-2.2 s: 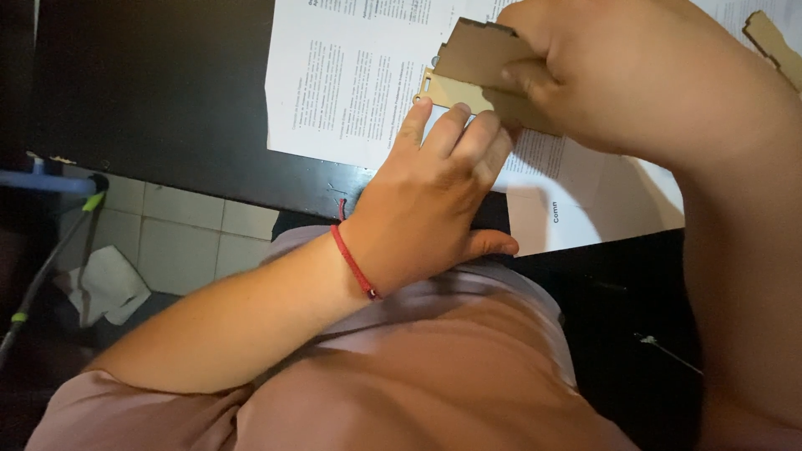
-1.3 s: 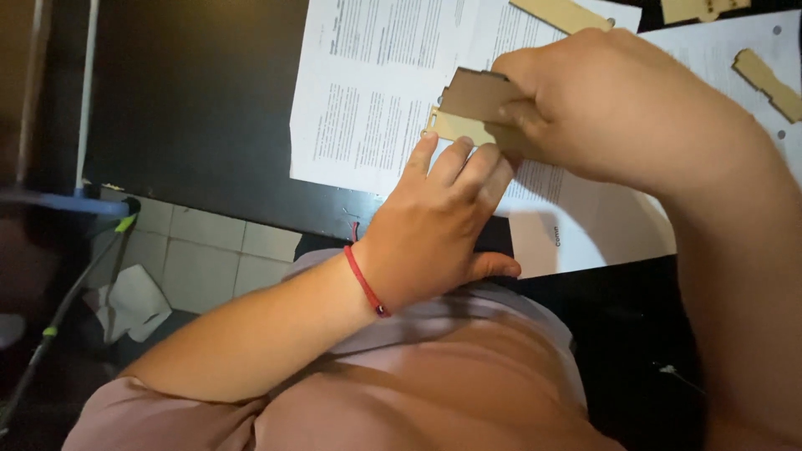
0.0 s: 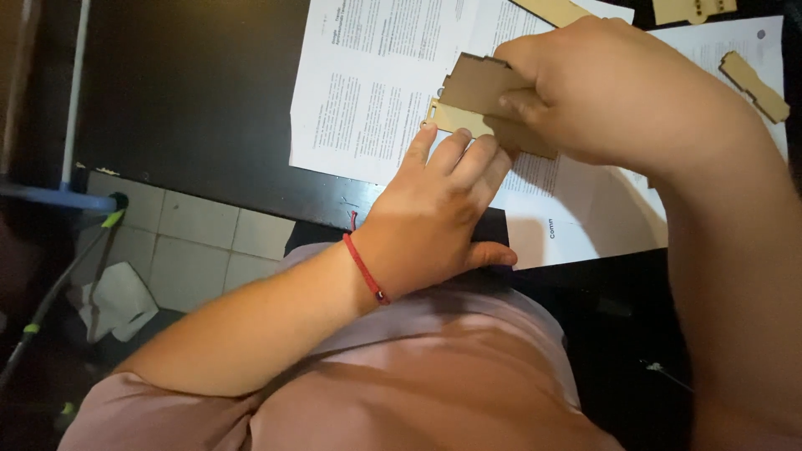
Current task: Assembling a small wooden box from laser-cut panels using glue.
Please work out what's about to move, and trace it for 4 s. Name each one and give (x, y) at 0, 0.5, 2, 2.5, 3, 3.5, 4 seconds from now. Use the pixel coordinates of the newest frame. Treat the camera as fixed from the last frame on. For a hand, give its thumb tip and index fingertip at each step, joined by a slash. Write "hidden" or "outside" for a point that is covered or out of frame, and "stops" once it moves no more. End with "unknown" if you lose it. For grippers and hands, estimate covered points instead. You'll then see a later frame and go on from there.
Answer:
short notched wooden side panel: hidden hidden (610, 92) (619, 93) (748, 224) (573, 290) (548, 310)
left hand: (514, 263)/(503, 154) (516, 261)/(503, 152) (517, 254)/(506, 151) (528, 252)/(508, 160) (565, 288)/(574, 217) (579, 277)/(539, 288) (555, 310)/(514, 315)
right hand: (515, 103)/(552, 116) (515, 100)/(551, 113) (624, 105)/(629, 77) (632, 108)/(628, 94) (766, 260)/(680, 216) (595, 317)/(520, 297) (567, 346)/(494, 314)

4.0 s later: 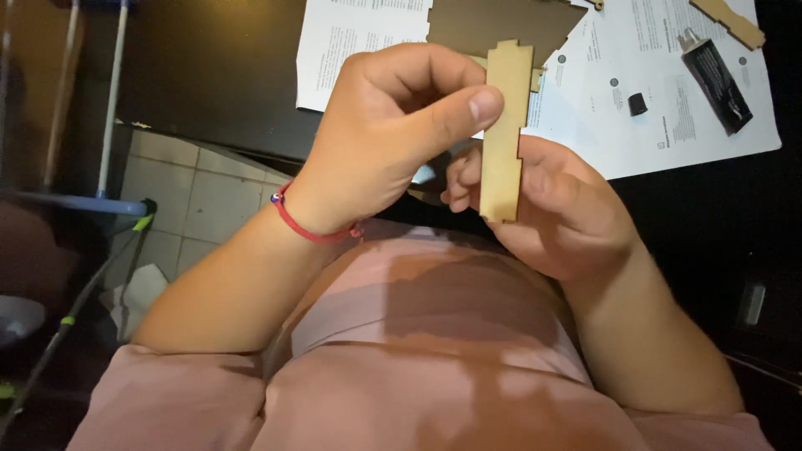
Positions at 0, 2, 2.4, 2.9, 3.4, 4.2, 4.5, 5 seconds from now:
short notched wooden side panel: (505, 132) (467, 188) (488, 191) (464, 184) (369, 34) (391, 30) (389, 59) (398, 133)
black glue tube: (716, 84) (716, 84) (716, 84) (716, 84) (712, 86) (656, 136) (628, 161) (587, 208)
left hand: (498, 95)/(473, 131) (457, 164)/(497, 152) (455, 191)/(443, 178) (453, 168)/(459, 158) (379, 54)/(377, 14) (394, 48)/(395, 37) (394, 81)/(394, 32) (394, 149)/(405, 106)
right hand: (528, 173)/(469, 175) (496, 256)/(498, 251) (477, 228)/(496, 242) (462, 232)/(478, 226) (690, 94)/(730, 59) unknown

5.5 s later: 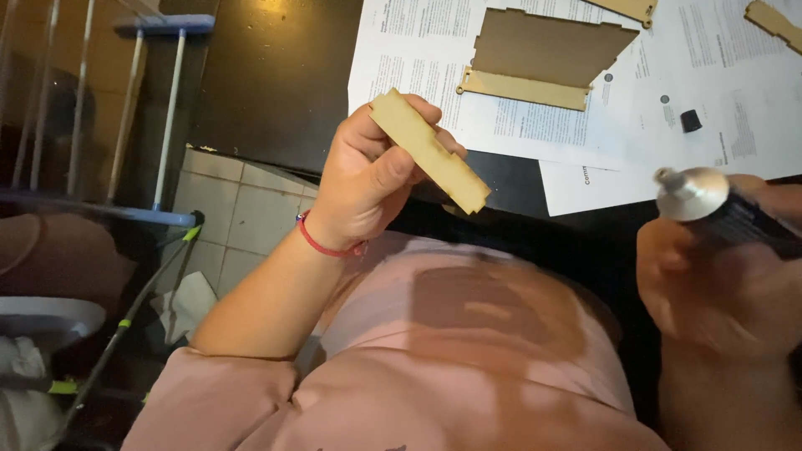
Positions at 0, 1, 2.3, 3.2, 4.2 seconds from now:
short notched wooden side panel: (430, 152) (460, 177) (440, 172) (445, 153) (452, 156)
black glue tube: (733, 215) (668, 233) (643, 223) (678, 190) (666, 215)
left hand: (409, 158)/(437, 120) (456, 202)/(456, 148) (431, 192)/(437, 142) (413, 151)/(438, 118) (419, 151)/(444, 121)
right hand: (735, 250)/(705, 184) (673, 235)/(639, 234) (648, 215)/(630, 223) (684, 214)/(655, 197) (693, 228)/(633, 224)

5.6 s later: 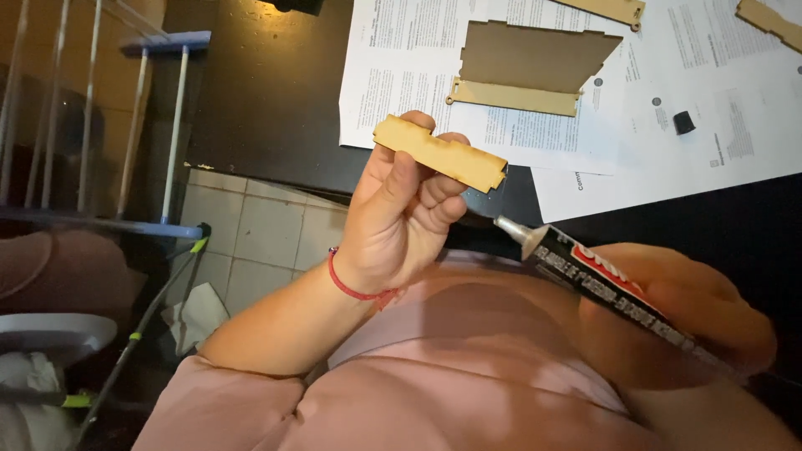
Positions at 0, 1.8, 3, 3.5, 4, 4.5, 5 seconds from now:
short notched wooden side panel: (440, 153) (441, 160) (392, 49) (416, 35) (411, 53) (415, 54) (417, 55)
black glue tube: (610, 291) (619, 274) (734, 194) (675, 214) (738, 58) (758, 145) (742, 161)
left hand: (408, 156)/(425, 127) (408, 164)/(423, 131) (398, 67)/(382, 26) (411, 40)/(411, 12) (409, 67)/(403, 25) (418, 63)/(408, 32) (419, 61)/(409, 33)
right hand: (621, 315)/(668, 298) (640, 278)/(652, 299) (715, 242)/(737, 170) (640, 249)/(628, 257) (693, 75)/(728, 49) (735, 159)/(739, 129) (732, 169)/(727, 146)

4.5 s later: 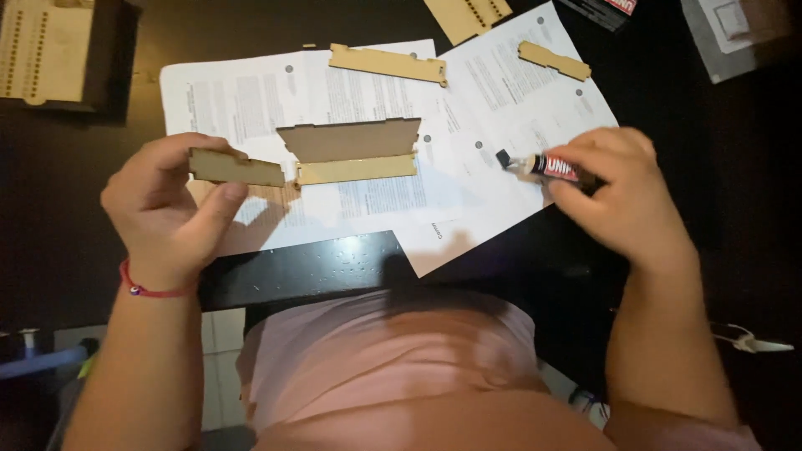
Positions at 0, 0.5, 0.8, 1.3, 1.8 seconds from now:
short notched wooden side panel: (236, 169) (239, 169) (244, 169) (256, 167) (265, 164)
black glue tube: (564, 170) (558, 184) (553, 171) (531, 155) (531, 155)
left hand: (241, 178)/(220, 149) (242, 175)/(222, 149) (247, 182)/(227, 150) (255, 181)/(256, 180) (266, 175)/(265, 156)
right hand: (553, 184)/(548, 158) (554, 191)/(545, 172) (550, 179)/(547, 157) (541, 149)/(551, 117) (546, 143)/(537, 130)

